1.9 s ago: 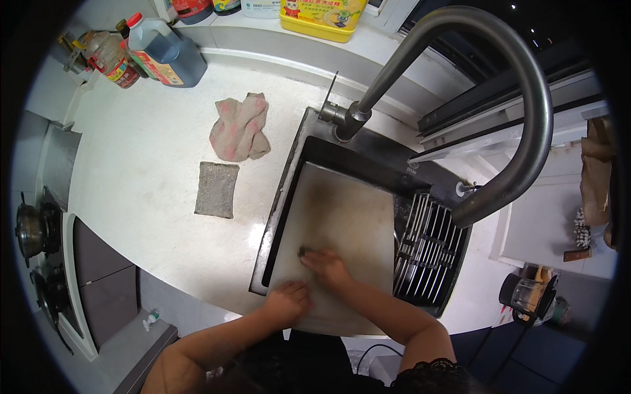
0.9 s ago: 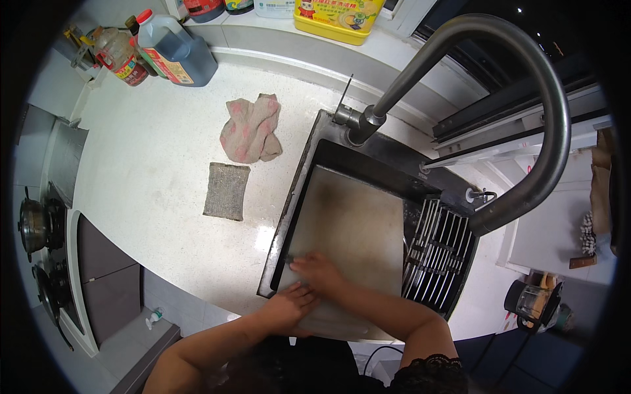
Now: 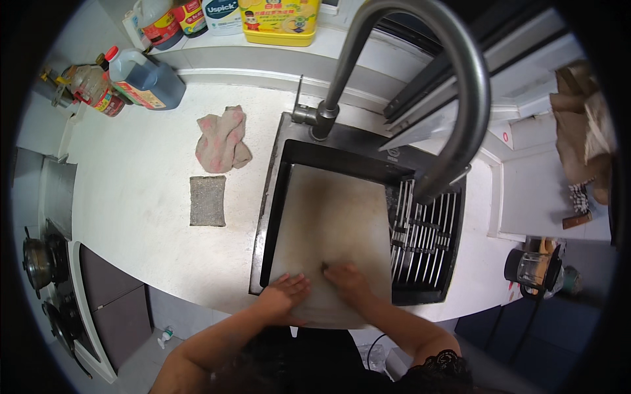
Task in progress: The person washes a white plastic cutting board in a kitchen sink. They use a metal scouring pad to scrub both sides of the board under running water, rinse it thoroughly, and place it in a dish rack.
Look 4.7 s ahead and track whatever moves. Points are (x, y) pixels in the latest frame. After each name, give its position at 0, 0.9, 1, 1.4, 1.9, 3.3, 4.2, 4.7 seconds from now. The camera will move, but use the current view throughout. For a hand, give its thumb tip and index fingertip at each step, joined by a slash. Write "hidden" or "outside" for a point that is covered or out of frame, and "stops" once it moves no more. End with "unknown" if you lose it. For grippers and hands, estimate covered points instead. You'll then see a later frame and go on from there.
metal scouring pad: (325, 268) (372, 238) (351, 272) (366, 222) (362, 196) (370, 185) (373, 233) (379, 232)
right hand: (337, 269)/(331, 263) (373, 247)/(371, 241) (358, 274)/(354, 268) (363, 231)/(361, 227) (358, 204)/(357, 201) (365, 187)/(366, 187) (373, 235)/(373, 227) (378, 234)/(379, 233)

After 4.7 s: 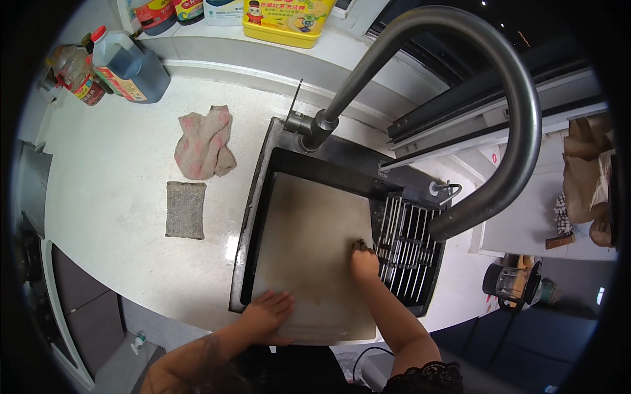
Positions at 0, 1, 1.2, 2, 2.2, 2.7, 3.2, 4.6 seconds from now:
metal scouring pad: (360, 245) (352, 224) (351, 226) (364, 205) (344, 256) (304, 276) (328, 294) (303, 287)
right hand: (359, 248)/(360, 246) (356, 227)/(355, 229) (352, 231)/(352, 232) (361, 212)/(359, 210) (343, 261)/(338, 251) (314, 284)/(306, 274) (328, 302)/(322, 297) (310, 289)/(303, 287)

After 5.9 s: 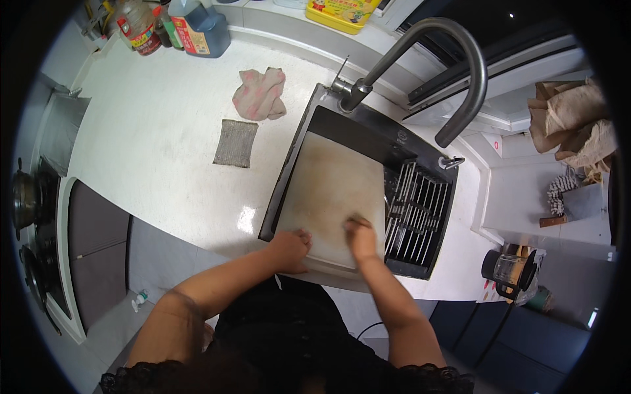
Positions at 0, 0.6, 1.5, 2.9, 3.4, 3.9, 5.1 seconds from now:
metal scouring pad: (353, 223) (345, 225) (363, 249) (363, 247) (360, 233) (320, 223) (296, 222)
left hand: (305, 271)/(306, 242) (305, 270)/(307, 244) (304, 269)/(305, 244) (303, 269)/(302, 244) (304, 268)/(304, 244) (304, 269)/(303, 244) (294, 271)/(289, 252)
right hand: (346, 227)/(343, 225) (341, 232)/(340, 232) (364, 251)/(364, 249) (363, 249)/(362, 248) (359, 241)/(359, 239) (323, 233)/(321, 230) (298, 225)/(295, 224)

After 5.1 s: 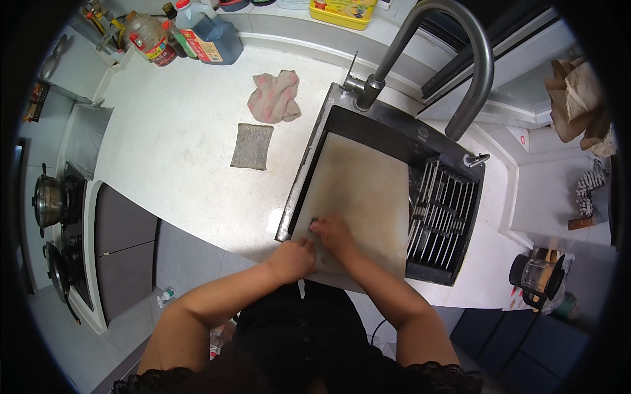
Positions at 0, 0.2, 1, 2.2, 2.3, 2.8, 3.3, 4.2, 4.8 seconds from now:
metal scouring pad: (314, 223) (319, 194) (329, 177) (313, 196) (332, 158) (311, 213) (305, 213) (326, 214) (352, 232)
left hand: (311, 272)/(307, 253) (312, 270)/(309, 251) (314, 270)/(311, 246) (316, 272)/(310, 238) (316, 271)/(311, 239) (316, 272)/(310, 240) (317, 271)/(312, 238) (305, 268)/(304, 259) (303, 263)/(297, 259)
right hand: (316, 226)/(314, 225) (317, 203)/(316, 203) (324, 187)/(324, 186) (318, 201)/(314, 202) (327, 162)/(326, 161) (315, 214)/(314, 214) (308, 214)/(307, 214) (326, 220)/(326, 221) (352, 240)/(349, 238)

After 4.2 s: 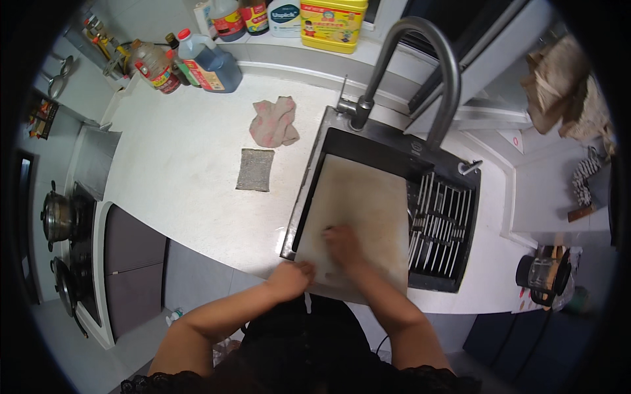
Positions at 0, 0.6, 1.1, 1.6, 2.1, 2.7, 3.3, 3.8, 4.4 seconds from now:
metal scouring pad: (328, 231) (354, 247) (379, 259) (392, 254) (354, 240) (387, 223) (372, 198) (374, 199) (367, 197)
left hand: (310, 283)/(309, 274) (308, 279)/(302, 274) (307, 277)/(300, 273) (307, 276)/(302, 274) (301, 275)/(300, 274) (321, 275)/(319, 257) (342, 96)/(346, 82) (357, 139)/(362, 123) (367, 179)/(373, 186)
right hand: (328, 237)/(328, 238) (354, 254)/(351, 253) (375, 266)/(371, 263) (391, 258)/(391, 256) (353, 246)/(351, 244) (377, 223)/(375, 222) (380, 185)/(375, 186) (382, 184)/(377, 188) (376, 191)/(375, 193)

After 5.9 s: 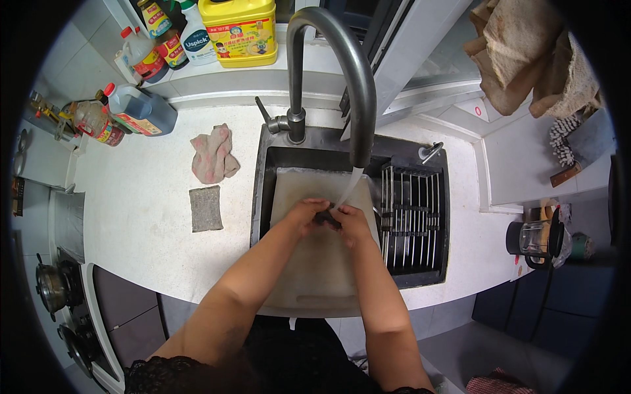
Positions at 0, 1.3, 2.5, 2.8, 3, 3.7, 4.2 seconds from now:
metal scouring pad: (326, 218) (344, 202) (310, 269) (339, 203) (334, 197) (344, 262) (365, 198)
left hand: (325, 202)/(328, 202) (331, 203)/(335, 195) (307, 278)/(306, 255) (318, 219)/(313, 201) (325, 198)/(326, 197) (318, 277)/(327, 255) (339, 196)/(344, 202)
right hand: (333, 208)/(331, 207) (337, 205)/(336, 193) (316, 270)/(308, 259) (342, 205)/(344, 198) (340, 191)/(337, 191) (359, 263)/(348, 254) (361, 200)/(361, 195)

